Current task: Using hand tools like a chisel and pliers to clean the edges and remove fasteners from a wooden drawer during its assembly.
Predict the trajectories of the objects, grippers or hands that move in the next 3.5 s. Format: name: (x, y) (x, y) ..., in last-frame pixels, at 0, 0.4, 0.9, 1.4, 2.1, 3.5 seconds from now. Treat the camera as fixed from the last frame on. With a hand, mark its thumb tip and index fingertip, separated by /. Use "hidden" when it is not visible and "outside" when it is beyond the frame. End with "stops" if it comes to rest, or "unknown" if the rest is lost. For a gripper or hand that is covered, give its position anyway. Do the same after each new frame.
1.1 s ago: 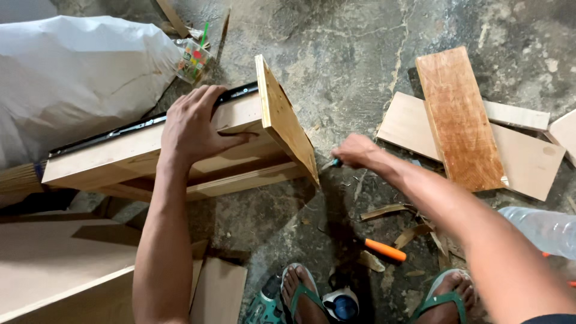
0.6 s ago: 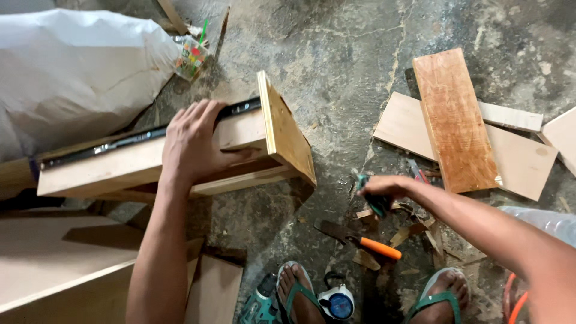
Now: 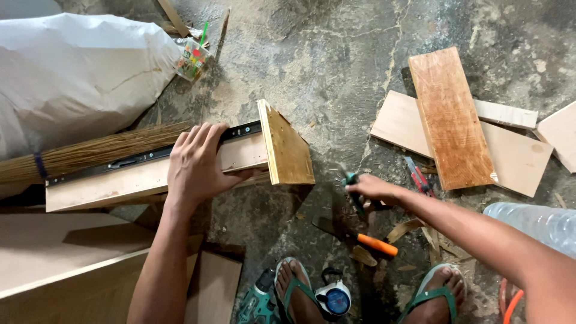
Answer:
wooden drawer with black slide rail: (184, 165) (190, 175) (191, 195) (187, 200) (181, 194) (172, 188)
green-handled pliers: (354, 190) (361, 193) (329, 175) (323, 166) (320, 174) (317, 172)
left hand: (255, 173)/(227, 130) (259, 182)/(228, 140) (250, 210)/(225, 169) (255, 216)/(226, 175) (252, 208)/(224, 167) (239, 206)/(221, 164)
right hand: (342, 191)/(348, 199) (354, 190)/(364, 200) (320, 184)/(333, 188) (324, 173)/(331, 178) (315, 173)/(318, 182) (308, 179)/(314, 185)

